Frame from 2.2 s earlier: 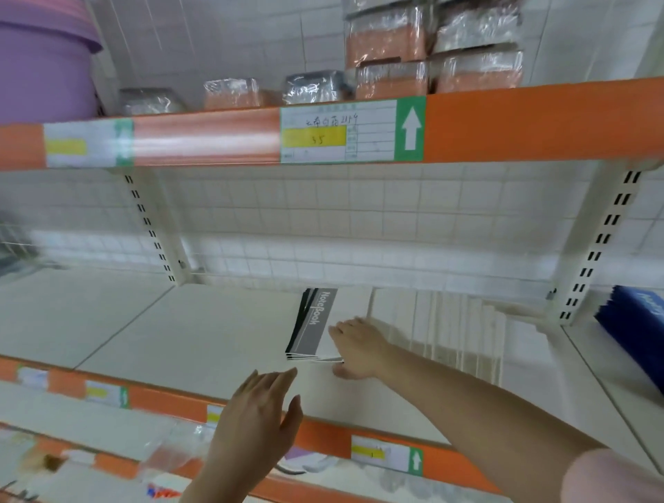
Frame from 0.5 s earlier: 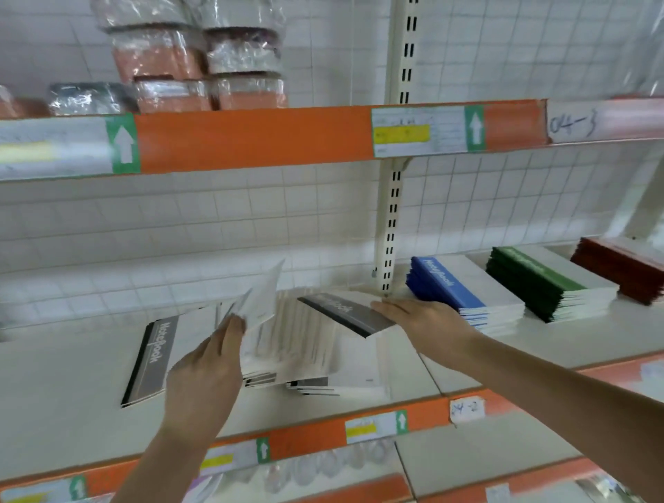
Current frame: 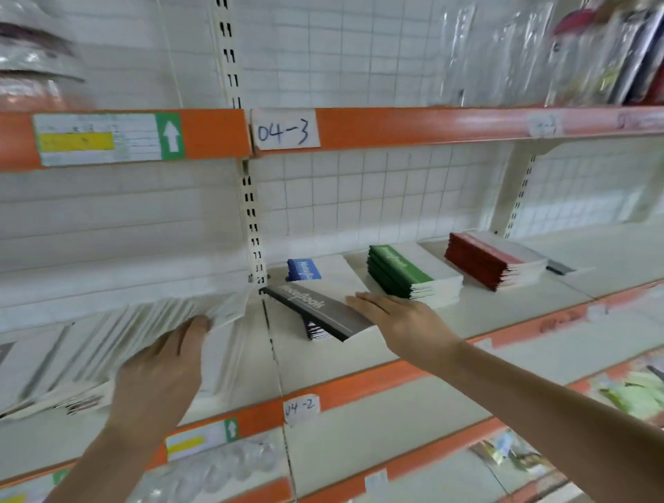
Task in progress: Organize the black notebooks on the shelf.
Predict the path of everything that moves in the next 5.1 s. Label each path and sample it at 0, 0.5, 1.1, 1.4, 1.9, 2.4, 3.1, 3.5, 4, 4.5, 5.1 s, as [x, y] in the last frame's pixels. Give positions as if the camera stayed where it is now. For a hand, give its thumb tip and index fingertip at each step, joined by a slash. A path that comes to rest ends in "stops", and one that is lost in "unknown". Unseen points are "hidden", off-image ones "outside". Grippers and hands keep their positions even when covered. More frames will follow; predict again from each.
black and gray notebook: [240, 304] [394, 286] [479, 249] [503, 245] [525, 239] [561, 245] [543, 262] [543, 261] [537, 257] [537, 257] hidden
black and gray notebook: [342, 307] [501, 293] [563, 261] [577, 259] [571, 247] [567, 258] hidden hidden hidden hidden hidden

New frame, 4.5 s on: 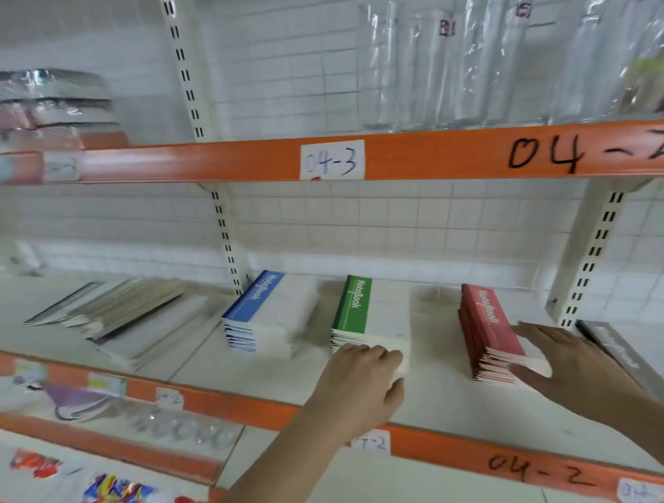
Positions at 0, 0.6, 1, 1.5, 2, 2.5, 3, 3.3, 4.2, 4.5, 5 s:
black and gray notebook: [67, 301] [67, 301] [67, 301] [67, 301] [67, 301] [67, 301] [54, 300] [15, 295] [27, 279] [63, 282] [141, 306]
black and gray notebook: hidden hidden hidden hidden hidden hidden [51, 278] [52, 303] [58, 303] [85, 303] [175, 342]
left hand: [399, 382]/[392, 378] [192, 409]/[188, 415] [115, 383]/[120, 385] [60, 356]/[66, 358] outside/[7, 342] [46, 321]/[58, 297] [34, 326]/[37, 328] outside outside/[15, 282] [32, 285]/[52, 286] [108, 314]/[146, 308]
right hand: [505, 367]/[508, 326] [300, 363]/[305, 325] [211, 342]/[221, 315] [156, 322]/[153, 298] [70, 318]/[77, 293] [65, 315]/[81, 296] [61, 316]/[79, 296] [60, 320]/[72, 301] [85, 313]/[83, 303] [110, 320]/[116, 309] [220, 367]/[222, 347]

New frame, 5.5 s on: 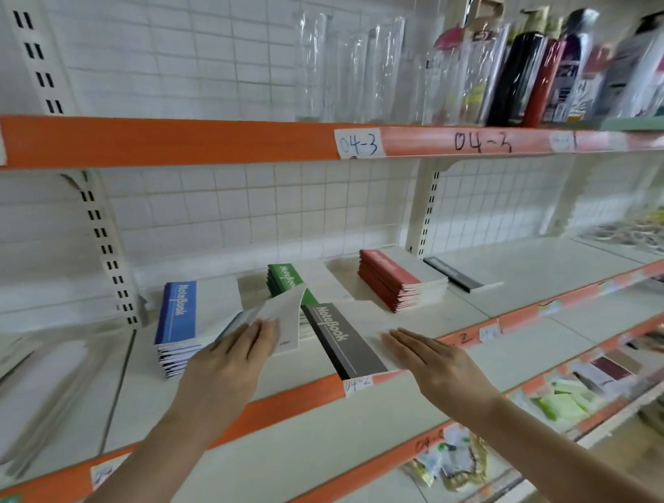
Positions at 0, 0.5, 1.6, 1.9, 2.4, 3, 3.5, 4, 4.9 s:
black and gray notebook: [265, 324] [351, 268] [449, 259] [471, 258] [467, 269] [473, 265] [469, 270] stops
black and gray notebook: [355, 337] [420, 274] [476, 262] [483, 267] hidden hidden hidden hidden hidden
left hand: [248, 337]/[268, 324] [351, 273]/[360, 269] [464, 259]/[462, 255] [490, 256]/[483, 253] [481, 284]/[476, 271] [487, 291]/[480, 289] [451, 280]/[436, 281] [397, 315]/[376, 309] [202, 413]/[185, 400]
right hand: [418, 343]/[389, 333] [475, 292]/[447, 279] [501, 276]/[477, 268] [498, 274]/[474, 269] [518, 265]/[495, 259] [504, 262]/[484, 253] [485, 266]/[459, 250] [434, 290]/[417, 272] [281, 348]/[268, 316]

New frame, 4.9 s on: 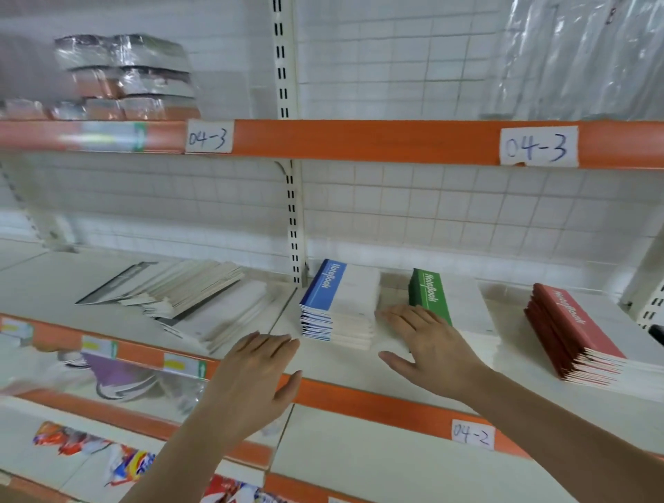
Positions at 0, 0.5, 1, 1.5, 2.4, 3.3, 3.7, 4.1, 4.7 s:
black and gray notebook: [119, 283] [119, 283] [119, 283] [119, 283] [93, 264] [104, 256] [152, 261] [218, 279] [352, 316]
black and gray notebook: hidden hidden hidden hidden [112, 279] [118, 277] [156, 291] [230, 312] [376, 352]
left hand: [298, 372]/[293, 355] [218, 326]/[219, 317] [130, 311]/[138, 305] [77, 303]/[90, 296] [44, 288]/[53, 287] [59, 271]/[73, 256] [112, 270]/[128, 259] [176, 278]/[187, 280] [302, 311]/[329, 310]
right hand: [383, 351]/[381, 315] [288, 308]/[289, 283] [195, 299]/[204, 279] [123, 286]/[140, 265] [114, 297]/[125, 272] [143, 282]/[129, 270] [179, 286]/[178, 285] [265, 327]/[248, 310] [430, 373]/[400, 347]

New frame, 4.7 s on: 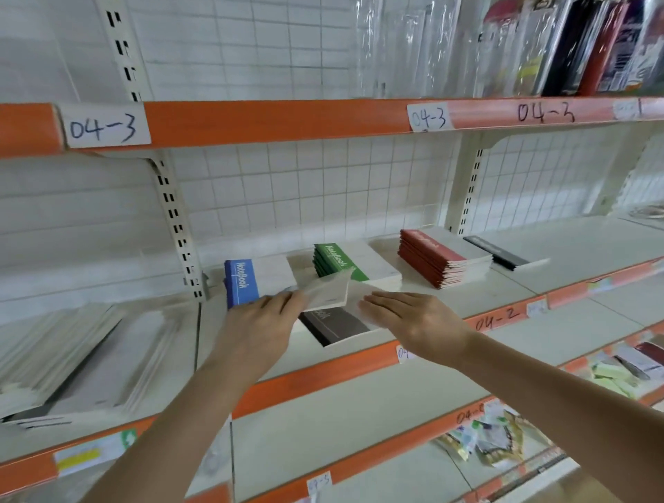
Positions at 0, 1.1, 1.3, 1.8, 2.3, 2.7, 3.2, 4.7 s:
black and gray notebook: [316, 294] [443, 226] [460, 224] [497, 214] [517, 218] [523, 221] [527, 240] [524, 223]
black and gray notebook: [344, 316] [452, 243] [476, 238] [514, 224] [536, 222] [516, 248] hidden hidden
left hand: [273, 306]/[292, 297] [414, 232]/[421, 228] [422, 245]/[439, 226] [482, 227]/[482, 221] [491, 248]/[498, 231] [496, 253]/[502, 236] [517, 262]/[516, 255] [510, 233]/[482, 236]
right hand: [392, 312]/[364, 303] [480, 236]/[460, 231] [498, 234]/[481, 227] [548, 220]/[526, 218] [567, 221]/[546, 220] [534, 249]/[512, 247] [553, 249]/[536, 244] [501, 241]/[484, 225]

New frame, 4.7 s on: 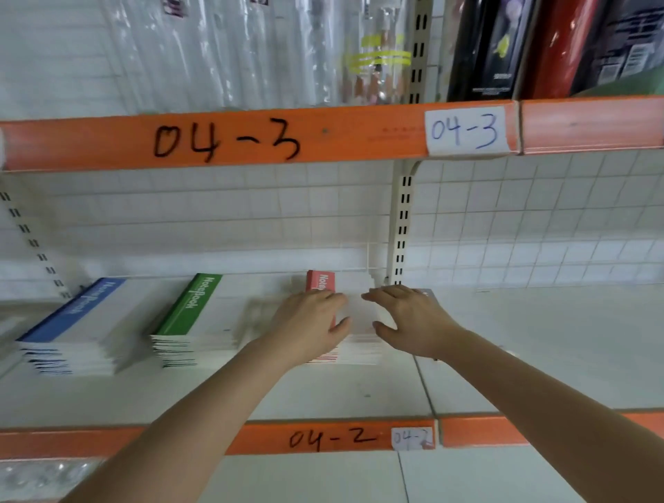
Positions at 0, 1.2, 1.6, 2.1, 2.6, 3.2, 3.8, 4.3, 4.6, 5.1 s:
left hand: [352, 315]/[342, 306] outside outside outside outside outside outside outside outside outside
right hand: [372, 319]/[361, 288] outside outside outside outside outside outside outside outside outside

